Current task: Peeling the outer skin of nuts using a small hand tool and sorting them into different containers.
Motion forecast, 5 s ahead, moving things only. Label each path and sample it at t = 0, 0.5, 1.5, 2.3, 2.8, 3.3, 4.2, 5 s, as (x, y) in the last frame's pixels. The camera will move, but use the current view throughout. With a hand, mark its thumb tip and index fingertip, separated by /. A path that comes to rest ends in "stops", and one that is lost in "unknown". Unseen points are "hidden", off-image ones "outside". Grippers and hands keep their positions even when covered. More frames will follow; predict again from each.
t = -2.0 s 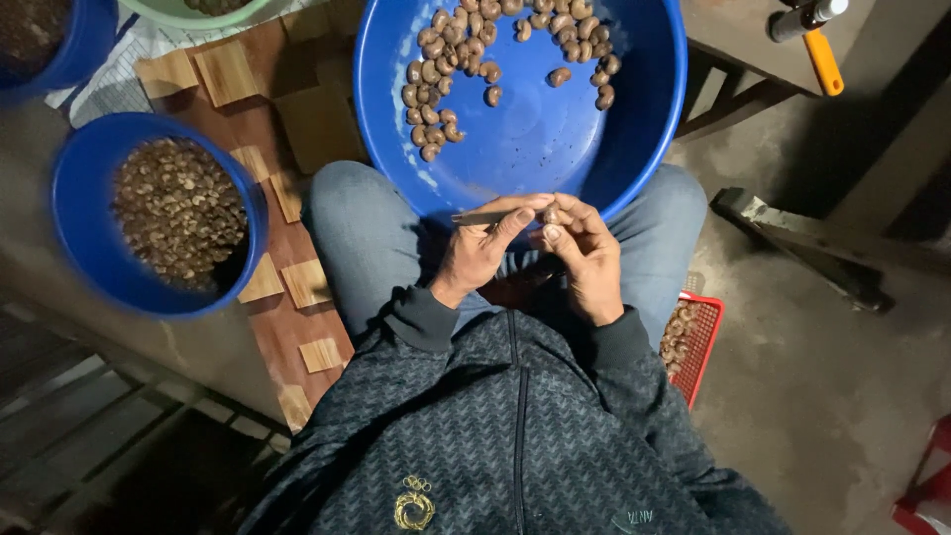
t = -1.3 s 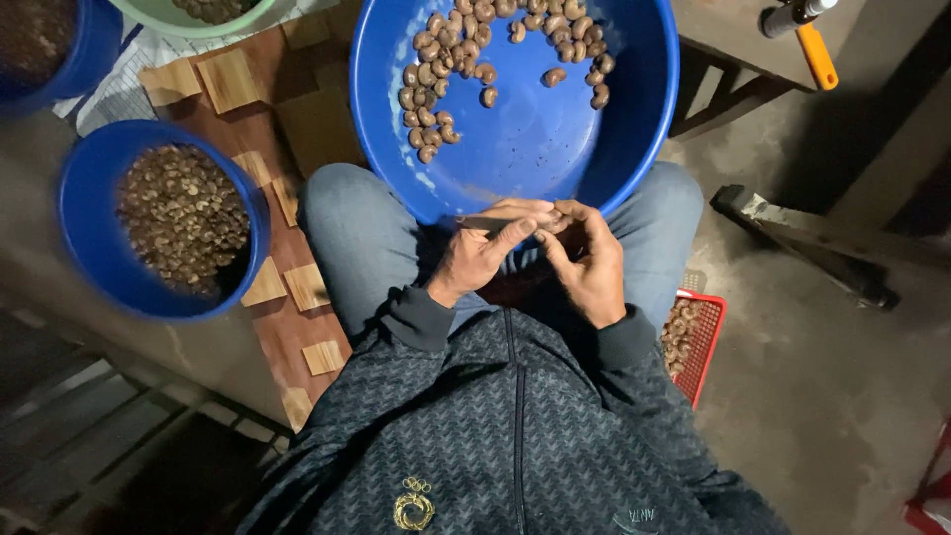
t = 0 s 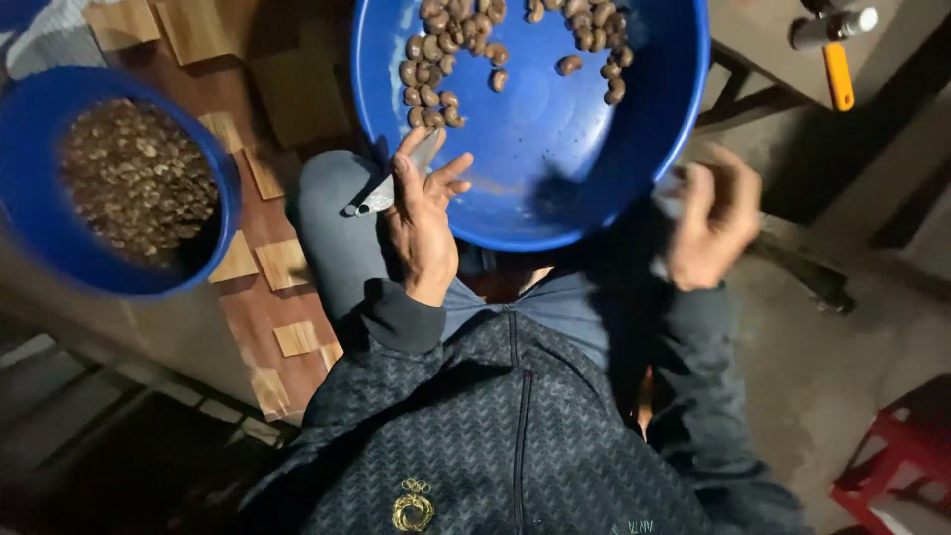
small metal peeling knife: (392, 181) (381, 146) (483, 215) (489, 221) (489, 223) (492, 228) (491, 228) (496, 233)
brown cashew nut: hidden hidden (547, 207) (542, 222) (541, 222) (543, 226) (551, 222) (555, 223)
left hand: (398, 161)/(419, 128) (408, 116)/(421, 104) (518, 214)/(536, 205) (520, 222)/(534, 212) (520, 221)/(535, 214) (525, 225)/(541, 218) (527, 228)/(543, 219) (532, 235)/(547, 228)
right hand: (703, 169)/(714, 149) (434, 126)/(423, 103) (546, 226)/(549, 191) (535, 243)/(545, 203) (537, 244)/(546, 204) (542, 243)/(548, 207) (552, 246)/(553, 205) (564, 233)/(552, 209)

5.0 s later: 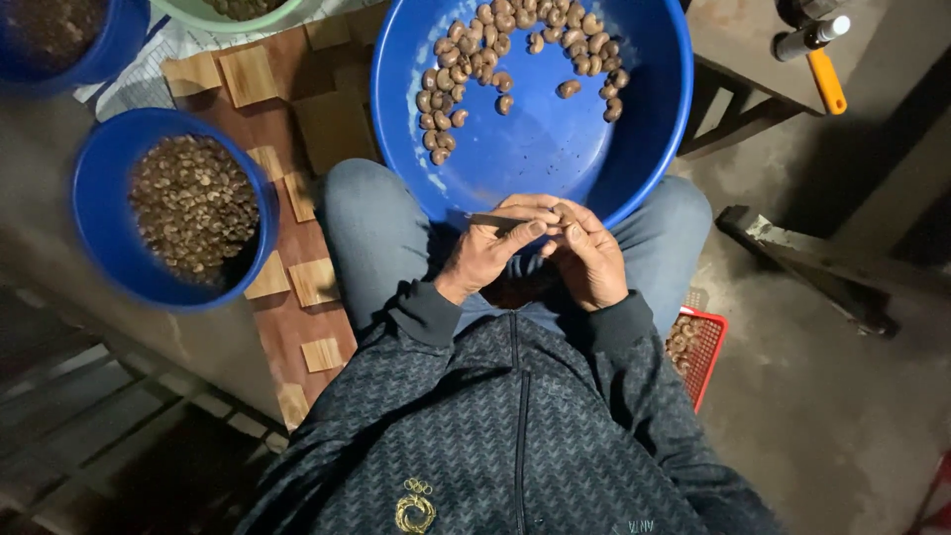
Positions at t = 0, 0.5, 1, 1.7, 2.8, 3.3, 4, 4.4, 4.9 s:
small metal peeling knife: (504, 221) (504, 218) (507, 220) (504, 212) (504, 216) (504, 215) (509, 223) (508, 224) (482, 199)
brown cashew nut: (563, 217) (564, 226) (560, 222) (555, 220) (558, 222) (559, 221) (560, 222) (560, 222) (715, 318)
left hand: (538, 222)/(551, 215) (538, 217)/(552, 208) (540, 219)/(555, 209) (533, 210)/(548, 203) (535, 217)/(551, 211) (532, 216)/(550, 208) (546, 223)/(556, 215) (550, 224)/(557, 216) (509, 190)/(523, 183)
right hand: (571, 226)/(560, 204) (555, 235)/(561, 207) (544, 238)/(559, 207) (545, 233)/(561, 195) (550, 240)/(568, 212) (551, 240)/(569, 206) (554, 239)/(568, 205) (557, 238)/(567, 211) (705, 302)/(710, 302)

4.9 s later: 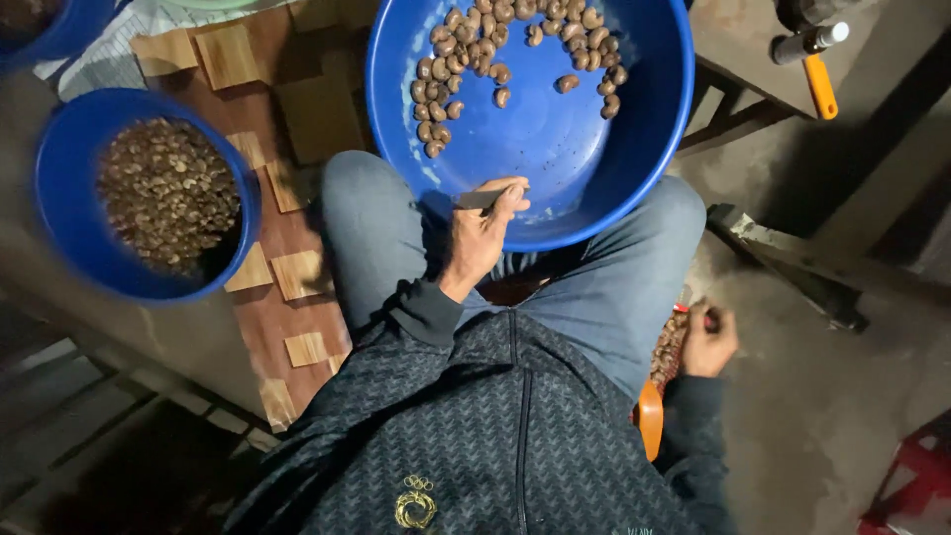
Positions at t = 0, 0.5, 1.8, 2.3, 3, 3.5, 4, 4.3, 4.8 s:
small metal peeling knife: (487, 199) (445, 193) (465, 178) (516, 215) (516, 221) (522, 227) (515, 222) (508, 220) (515, 223)
brown cashew nut: hidden hidden (542, 180) (561, 209) (561, 211) (558, 215) (550, 219) (547, 218) (557, 213)
left hand: (515, 191)/(528, 184) (463, 176)/(474, 152) (476, 161)/(514, 147) (534, 210)/(557, 201) (544, 216)/(554, 203) (558, 227)/(568, 216) (543, 217)/(557, 206) (539, 213)/(551, 205) (543, 218)/(559, 211)
right hand: (700, 304)/(705, 304) (713, 225)/(725, 201) (556, 190)/(551, 171) (567, 224)/(569, 200) (566, 225)/(570, 211) (561, 228)/(568, 214) (554, 233)/(560, 218) (552, 236)/(560, 220) (563, 228)/(564, 218)

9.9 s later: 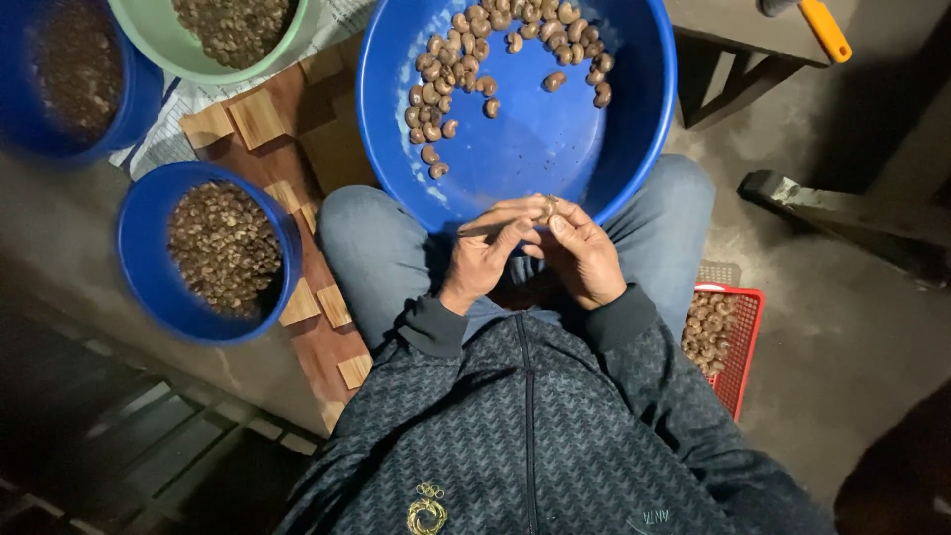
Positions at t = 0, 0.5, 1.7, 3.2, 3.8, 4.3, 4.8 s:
small metal peeling knife: (495, 226) (490, 224) (483, 214) (426, 207) (363, 181) (372, 165) (406, 171)
brown cashew nut: (548, 210) (544, 212) (569, 207) hidden hidden hidden hidden
brown cashew nut: (438, 169) (438, 169) (438, 169) (438, 169) (438, 169) (455, 174) (475, 179)
left hand: (531, 222)/(541, 217) (517, 215)/(529, 207) (498, 200)/(521, 200) (441, 184)/(448, 161) (365, 160)/(381, 134) (370, 151)/(397, 128) (436, 146)/(452, 143)
right hand: (556, 219)/(544, 206) (557, 219)/(544, 212) (575, 217)/(567, 204) (590, 135)/(588, 118) (456, 189)/(439, 150) (436, 190)/(429, 171) (456, 179)/(459, 155)

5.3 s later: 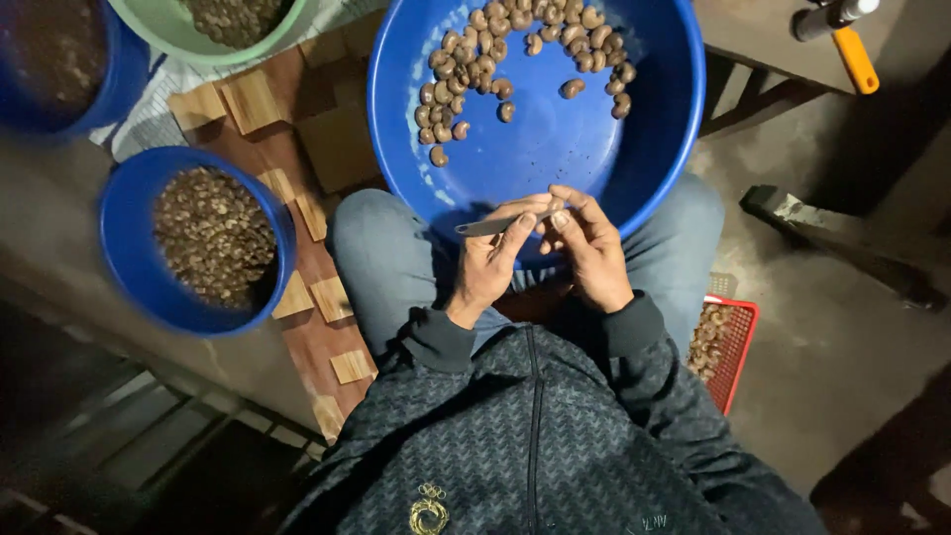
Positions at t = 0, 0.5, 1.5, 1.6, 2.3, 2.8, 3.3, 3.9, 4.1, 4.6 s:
left hand: (530, 217)/(545, 206) (536, 231)/(550, 220) (535, 233)/(550, 224) (528, 227)/(542, 218) (538, 234)/(551, 224) (529, 233)/(545, 221) (539, 238)/(552, 228) (530, 231)/(546, 218) stops
right hand: (558, 216)/(553, 188) (545, 242)/(555, 203) (550, 244)/(558, 210) (546, 245)/(557, 208) (550, 243)/(561, 205) (557, 244)/(560, 204) (548, 247)/(559, 210) (546, 247)/(557, 211) (556, 242)/(559, 211) (563, 238)/(557, 209)

